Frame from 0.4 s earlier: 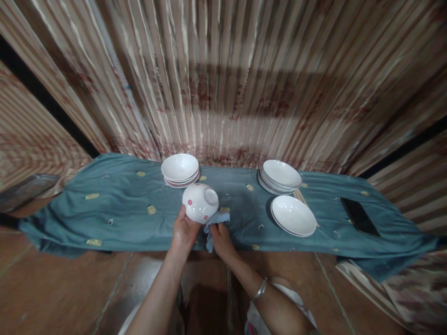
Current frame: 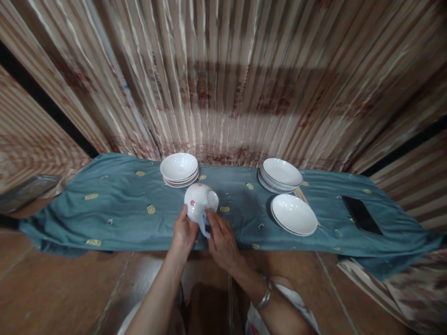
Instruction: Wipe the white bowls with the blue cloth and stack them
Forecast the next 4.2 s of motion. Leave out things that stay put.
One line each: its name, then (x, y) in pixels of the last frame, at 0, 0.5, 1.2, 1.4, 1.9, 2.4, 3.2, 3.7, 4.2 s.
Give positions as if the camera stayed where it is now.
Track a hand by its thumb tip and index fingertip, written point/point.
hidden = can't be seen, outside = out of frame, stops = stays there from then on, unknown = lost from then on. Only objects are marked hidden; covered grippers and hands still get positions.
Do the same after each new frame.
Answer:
blue cloth: (204, 224) (217, 207) (222, 216) (214, 225) (223, 216) (214, 206) (211, 216) (219, 206) (214, 219)
left hand: (188, 202)/(194, 196) (201, 207)/(203, 206) (193, 203)/(199, 196) (190, 203)/(195, 195) (189, 203)/(195, 195) (193, 203)/(200, 196) stops
right hand: (211, 231)/(204, 216) (219, 212)/(219, 196) (219, 214)/(215, 217) (219, 221)/(214, 227) (227, 210)/(227, 202) (225, 215)/(218, 200) (224, 220)/(213, 208) (228, 217)/(222, 200) (226, 220)/(216, 211)

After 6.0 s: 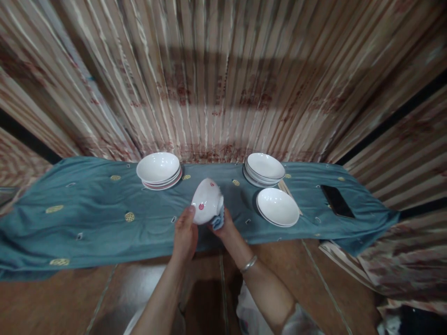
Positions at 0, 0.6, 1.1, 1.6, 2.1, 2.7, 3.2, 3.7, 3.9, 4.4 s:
blue cloth: (218, 221) (218, 230) (218, 238) (232, 237) (236, 238) (253, 237) (307, 239) (307, 237) (307, 237) (302, 234)
white bowl with red rim and red spots: (207, 202) (209, 200) (215, 204) (217, 205) (221, 206) (239, 204) (283, 206) (285, 204) (284, 204) (281, 203)
left hand: (196, 206)/(200, 203) (209, 210)/(212, 215) (218, 217)/(222, 221) (223, 224)/(228, 224) (225, 226)/(227, 215) (221, 210)/(217, 205) (267, 214)/(261, 206) (268, 211)/(264, 204) (267, 210)/(263, 202) (265, 209)/(261, 198)

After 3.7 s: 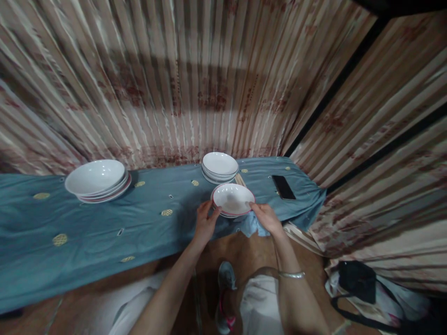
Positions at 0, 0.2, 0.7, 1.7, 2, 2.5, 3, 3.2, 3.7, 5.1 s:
blue cloth: (251, 225) (251, 225) (249, 223) (182, 240) (141, 209) (132, 195) (130, 197) (139, 216) (172, 240) (152, 228)
white bowl with red flower pattern: (95, 178) (95, 178) (95, 178) (95, 178) (95, 178) (92, 183) (86, 181) (94, 195) (142, 219) (154, 218)
left hand: (219, 208)/(217, 201) (219, 207)/(216, 200) (217, 206)/(215, 197) (155, 206)/(147, 198) (102, 217)/(88, 210) (100, 200)/(86, 193) unknown
right hand: (250, 202)/(258, 217) (249, 203)/(257, 216) (245, 202)/(253, 217) (173, 229)/(168, 221) (131, 195)/(136, 202) (117, 183)/(130, 181) (117, 182)/(124, 186) (129, 197)/(136, 206) (163, 221)/(174, 232) (154, 230)/(142, 227)

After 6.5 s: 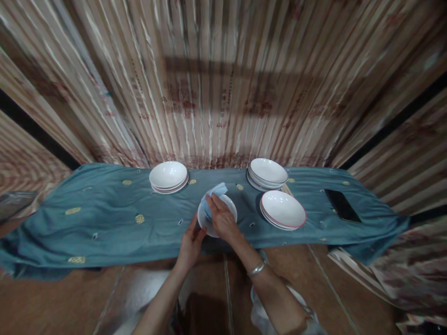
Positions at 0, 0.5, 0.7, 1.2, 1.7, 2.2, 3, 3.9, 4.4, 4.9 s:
blue cloth: (212, 198) (225, 205) (219, 216) (215, 211) (219, 221) (217, 209) (215, 230) (224, 223) (216, 212) (225, 213)
left hand: (208, 225)/(202, 210) (210, 223)/(202, 210) (212, 221)/(205, 208) (214, 222)/(209, 207) (213, 220)/(207, 207) (216, 222)/(208, 207) (209, 221)/(206, 209) (214, 222)/(206, 209) (217, 224)/(209, 208) (219, 228)/(210, 210)
right hand: (213, 214)/(207, 196) (226, 218)/(220, 217) (221, 223)/(214, 224) (218, 209)/(214, 201) (221, 224)/(216, 224) (216, 203)/(216, 206) (217, 227)/(216, 228) (229, 230)/(220, 227) (218, 212)/(212, 207) (225, 212)/(223, 207)

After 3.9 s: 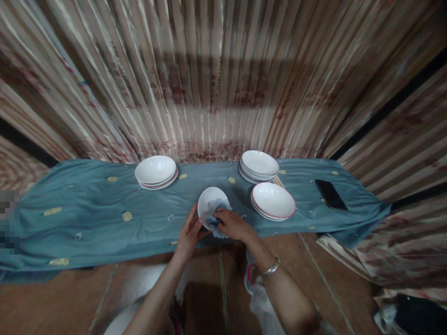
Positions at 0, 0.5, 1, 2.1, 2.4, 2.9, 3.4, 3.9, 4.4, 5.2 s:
blue cloth: (215, 218) (205, 207) (216, 207) (212, 206) (214, 211) (207, 211) (211, 199) (217, 213) (209, 213) (211, 213)
right hand: (220, 224)/(211, 222) (208, 207)/(202, 203) (216, 206)/(214, 202) (214, 205)/(209, 199) (216, 216)/(210, 209) (209, 216)/(204, 215) (215, 196)/(213, 192) (223, 215)/(219, 210) (210, 218)/(205, 217) (213, 218)/(208, 213)

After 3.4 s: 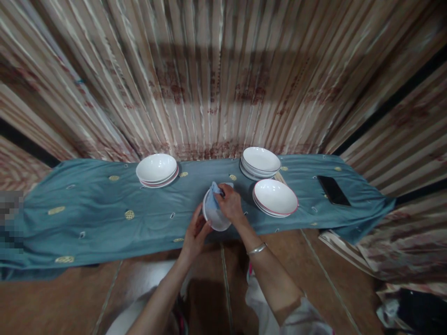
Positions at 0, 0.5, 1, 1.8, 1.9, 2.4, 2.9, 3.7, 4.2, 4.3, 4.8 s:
blue cloth: (212, 196) (219, 211) (211, 210) (212, 211) (213, 212) (226, 215) (236, 203) (210, 214) (197, 196) (197, 197) (209, 202)
white bowl with red flower pattern: (218, 207) (217, 207) (218, 207) (217, 207) (217, 207) (211, 204) (205, 206) (200, 202) (197, 210) stops
left hand: (210, 221)/(202, 204) (211, 219)/(203, 203) (211, 218)/(203, 202) (211, 219)/(203, 203) (210, 218)/(203, 202) (201, 213)/(197, 202) (198, 218)/(186, 203) (196, 208)/(197, 208) (187, 214)/(188, 214) (186, 212)/(188, 212) (181, 210)/(187, 209)
right hand: (217, 193)/(214, 189) (225, 212)/(221, 207) (212, 216)/(207, 215) (215, 215)/(210, 210) (214, 218)/(209, 217) (222, 211)/(221, 210) (234, 198)/(232, 198) (219, 211)/(208, 200) (185, 219)/(178, 202) (188, 214)/(182, 196) (208, 194)/(204, 184)

